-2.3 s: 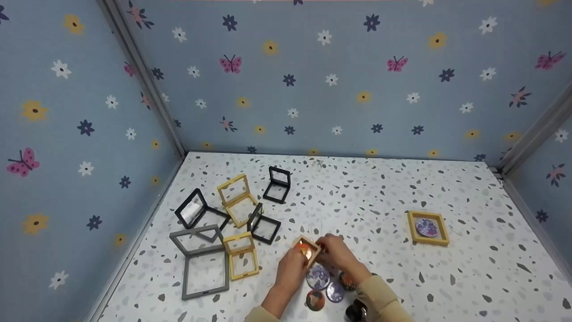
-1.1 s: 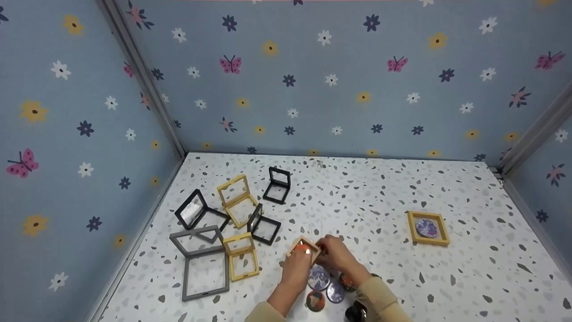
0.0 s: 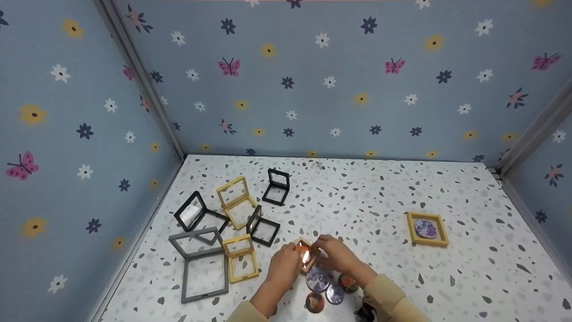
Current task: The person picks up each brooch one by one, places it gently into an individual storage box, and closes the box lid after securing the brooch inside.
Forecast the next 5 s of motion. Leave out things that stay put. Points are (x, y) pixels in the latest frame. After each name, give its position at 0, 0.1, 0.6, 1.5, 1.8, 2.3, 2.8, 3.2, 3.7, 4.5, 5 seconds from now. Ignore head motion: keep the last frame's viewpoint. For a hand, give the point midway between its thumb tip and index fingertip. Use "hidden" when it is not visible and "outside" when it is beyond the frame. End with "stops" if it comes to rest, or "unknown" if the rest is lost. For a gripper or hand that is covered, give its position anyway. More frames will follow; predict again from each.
small tan display box with orange brooch: (304, 255) (304, 255) (302, 255) (310, 251) (318, 248) (331, 245) (341, 242) (349, 240) (357, 236) (371, 232) (380, 229)
small black display box: (262, 228) (262, 228) (262, 228) (266, 229) (266, 229) (271, 228) (283, 227) (295, 230) (303, 236) (313, 240) (317, 242)
left hand: (293, 254) (288, 250) (273, 229) (248, 215) (250, 219) (254, 214) (266, 214) (276, 215) (289, 219) (298, 223) (303, 224)
right hand: (307, 251) (306, 253) (304, 256) (312, 252) (320, 248) (332, 247) (343, 245) (350, 243) (358, 242) (371, 237) (379, 233)

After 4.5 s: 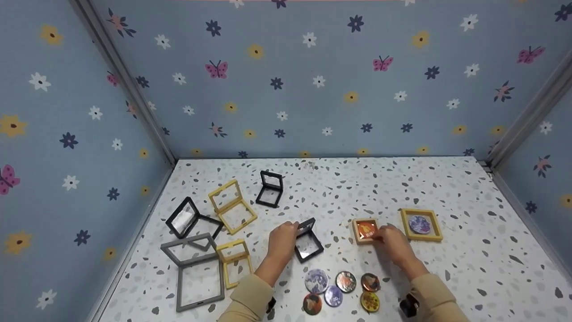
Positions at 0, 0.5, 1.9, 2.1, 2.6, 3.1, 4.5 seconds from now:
small tan display box with orange brooch: (366, 231) (375, 227) (384, 223) stops
small black display box: (307, 241) (312, 243) (321, 244) stops
left hand: (293, 225) (298, 226) (308, 228) stops
right hand: (366, 235) (374, 231) (379, 226) (373, 231) (364, 250) (360, 271) (360, 279)

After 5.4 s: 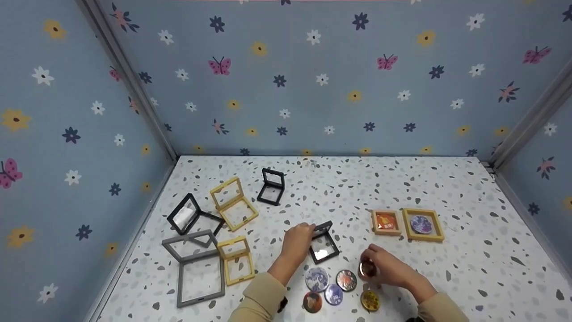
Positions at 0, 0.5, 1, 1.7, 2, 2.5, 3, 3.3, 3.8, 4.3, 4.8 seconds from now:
round brown brooch: (367, 269) (358, 260) (345, 254) (330, 250) (326, 249) (323, 247) stops
right hand: (357, 266) (346, 256) (332, 250) (323, 245) (318, 242) (315, 241) (314, 241) (314, 241) (319, 242) (322, 246) (323, 246)

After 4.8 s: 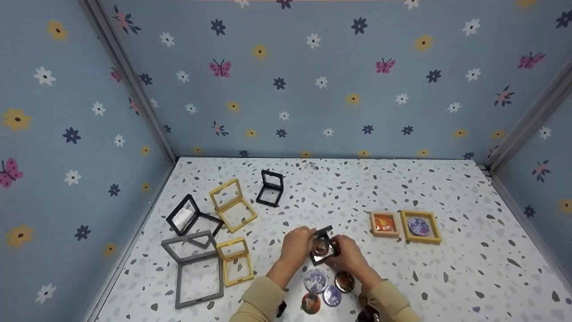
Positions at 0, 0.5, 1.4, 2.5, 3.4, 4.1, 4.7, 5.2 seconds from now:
left hand: (309, 230) (312, 234) (317, 246) (314, 254) (315, 253) (310, 246) (286, 237) (257, 238)

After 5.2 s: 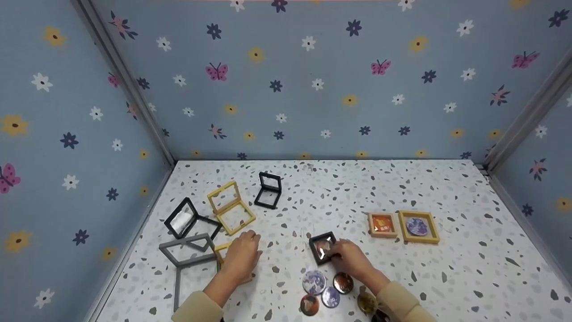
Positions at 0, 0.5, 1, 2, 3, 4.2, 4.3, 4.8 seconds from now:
small black display box: (324, 248) (336, 244) (342, 242) (349, 237) (350, 232) (351, 224) stops
round brown brooch: (324, 248) (335, 244) (342, 242) (349, 237) (350, 231) (351, 224) stops
small yellow display box: (231, 262) (231, 262) (234, 264) (238, 265) (260, 261) (284, 258) (286, 258) (291, 257)
left hand: (255, 240) (231, 239) (222, 240) (220, 246) (245, 241) (269, 238) (271, 239) (275, 238)
right hand: (322, 253) (333, 250) (338, 247) (345, 242) (345, 236) (346, 228) stops

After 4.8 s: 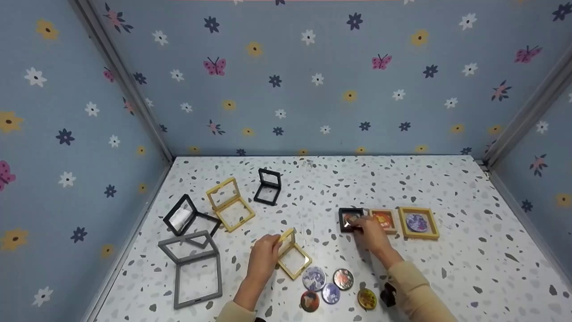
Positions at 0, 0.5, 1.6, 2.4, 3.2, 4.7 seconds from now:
round orange and dark green brooch: (343, 279) (343, 279) (343, 279) (343, 279) (343, 278) (322, 265)
right hand: (346, 223) (338, 230) (329, 269) (331, 277) (332, 278) (312, 262)

